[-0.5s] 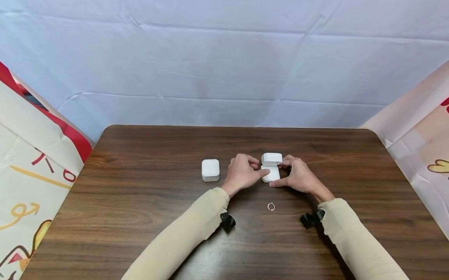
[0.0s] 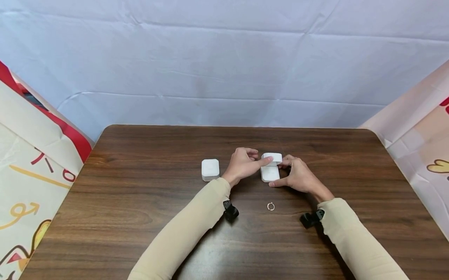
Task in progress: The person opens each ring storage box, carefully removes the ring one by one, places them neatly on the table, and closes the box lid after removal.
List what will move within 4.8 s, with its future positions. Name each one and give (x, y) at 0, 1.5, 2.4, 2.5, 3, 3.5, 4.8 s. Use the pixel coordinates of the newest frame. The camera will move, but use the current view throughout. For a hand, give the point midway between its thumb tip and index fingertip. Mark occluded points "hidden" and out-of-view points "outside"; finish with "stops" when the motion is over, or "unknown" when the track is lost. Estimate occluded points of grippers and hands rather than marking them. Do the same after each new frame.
left hand: (269, 155) (276, 159) (276, 166) (276, 166) (276, 167) (276, 167) (263, 160)

